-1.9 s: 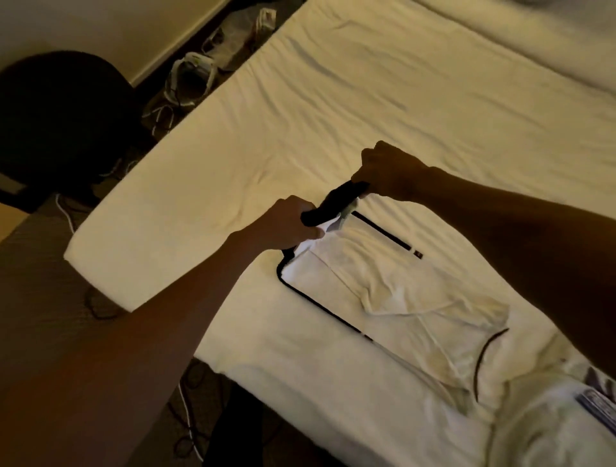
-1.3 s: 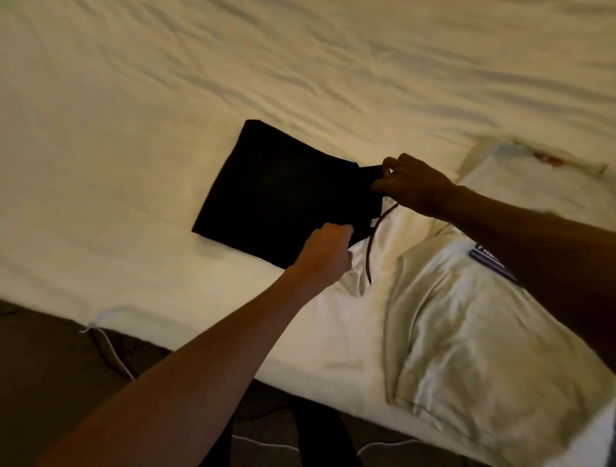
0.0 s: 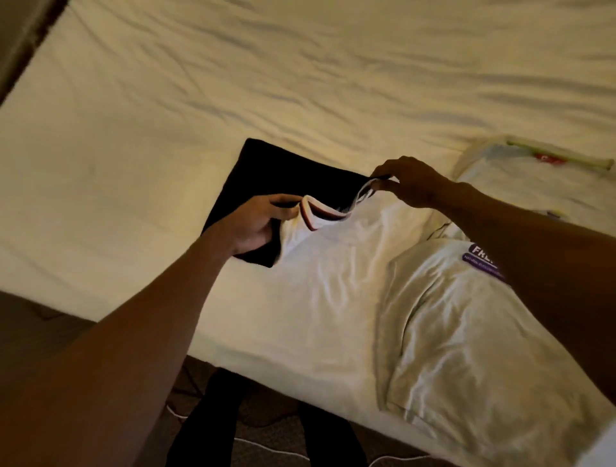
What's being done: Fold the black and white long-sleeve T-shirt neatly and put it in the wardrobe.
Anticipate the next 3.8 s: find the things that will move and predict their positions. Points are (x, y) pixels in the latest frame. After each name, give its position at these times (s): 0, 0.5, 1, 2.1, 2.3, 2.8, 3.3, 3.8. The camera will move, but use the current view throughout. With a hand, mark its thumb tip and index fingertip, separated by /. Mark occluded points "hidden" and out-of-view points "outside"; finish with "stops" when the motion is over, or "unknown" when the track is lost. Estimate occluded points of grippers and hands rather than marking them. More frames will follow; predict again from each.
black and white long-sleeve T-shirt: (289, 193) (120, 126) hidden hidden hidden hidden hidden hidden
left hand: (298, 213)/(307, 203) outside unknown
right hand: (372, 183)/(370, 185) outside/(207, 20) unknown

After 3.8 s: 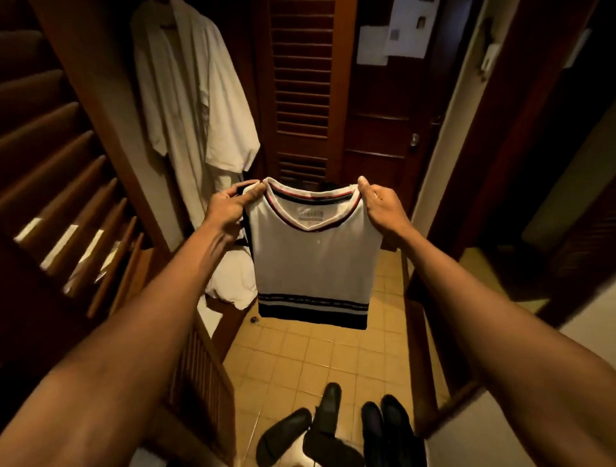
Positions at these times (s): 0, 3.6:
black and white long-sleeve T-shirt: (312, 258) (141, 288)
left hand: (264, 188)/(261, 183) (132, 307)/(119, 310)
right hand: (360, 177)/(359, 208) (139, 299)/(132, 293)

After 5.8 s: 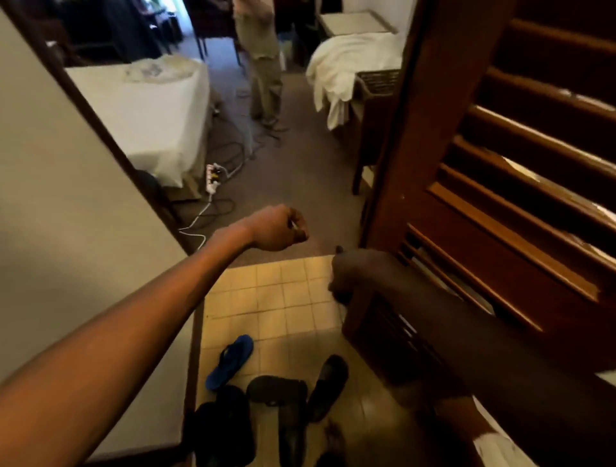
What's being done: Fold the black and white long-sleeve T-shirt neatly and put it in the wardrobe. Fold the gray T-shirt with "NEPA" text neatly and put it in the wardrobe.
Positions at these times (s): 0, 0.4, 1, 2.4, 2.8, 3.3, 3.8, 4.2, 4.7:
gray T-shirt with NEPA text: (162, 69) (162, 69) (162, 69) (162, 69) (162, 69) (162, 69) (162, 69) (162, 69) (166, 82)
left hand: (304, 234)/(307, 235) (226, 144)/(228, 147) (195, 72)/(197, 73) (162, 5)/(161, 7) (147, 4)/(146, 6) (132, 4)/(132, 6) (125, 25)/(125, 27) (123, 57)/(121, 60) (128, 75)/(126, 80)
right hand: (330, 287)/(336, 280) (266, 190)/(269, 190) (222, 93)/(230, 97) (177, 3)/(177, 1) outside/(159, 0) (147, 4)/(146, 5) (141, 26)/(140, 27) (136, 54)/(135, 55) (136, 71)/(129, 67)

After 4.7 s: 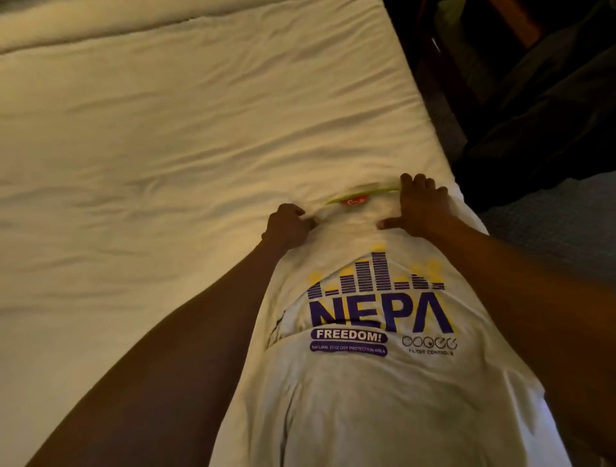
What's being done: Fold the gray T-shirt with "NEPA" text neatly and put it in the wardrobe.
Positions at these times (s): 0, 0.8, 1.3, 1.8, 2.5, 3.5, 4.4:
gray T-shirt with NEPA text: (375, 347) outside hidden hidden outside (102, 372) (118, 373)

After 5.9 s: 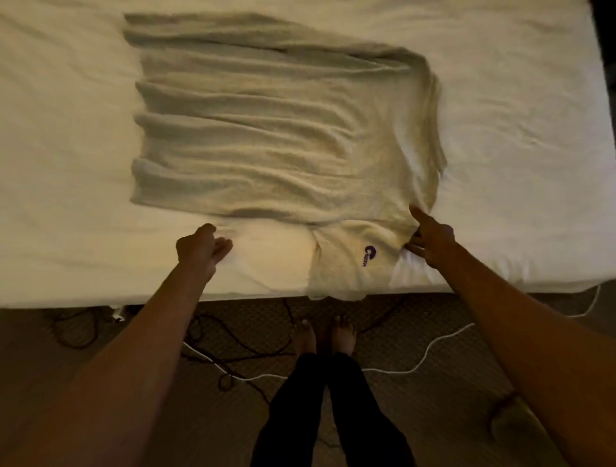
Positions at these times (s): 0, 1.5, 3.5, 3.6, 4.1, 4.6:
gray T-shirt with NEPA text: (289, 135) (278, 141) (293, 97) (293, 88) (305, 108) (302, 109)
left hand: (219, 229)/(219, 236) (150, 227)/(151, 230) outside outside (337, 12)/(312, 13) (330, 12)/(314, 22)
right hand: (407, 204)/(414, 223) (396, 245)/(407, 251) outside outside (363, 26)/(377, 37) (396, 7)/(403, 29)

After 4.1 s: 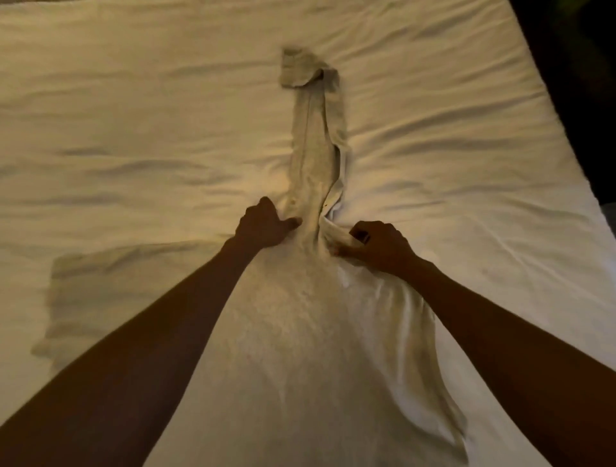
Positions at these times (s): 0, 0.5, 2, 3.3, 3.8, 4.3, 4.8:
gray T-shirt with NEPA text: (269, 361) (265, 362) (230, 363) (239, 371) (237, 371) (245, 407) (239, 418)
left hand: (299, 219)/(270, 212) (291, 218)/(272, 233) (131, 244)/(138, 237) (109, 298)/(99, 268) (145, 333)/(121, 304) (51, 419)/(21, 406) outside
right hand: (333, 250)/(352, 248) (370, 220)/(381, 234) (261, 253)/(273, 235) (158, 313)/(163, 285) (178, 328)/(187, 290) (194, 419)/(209, 372) outside/(221, 440)

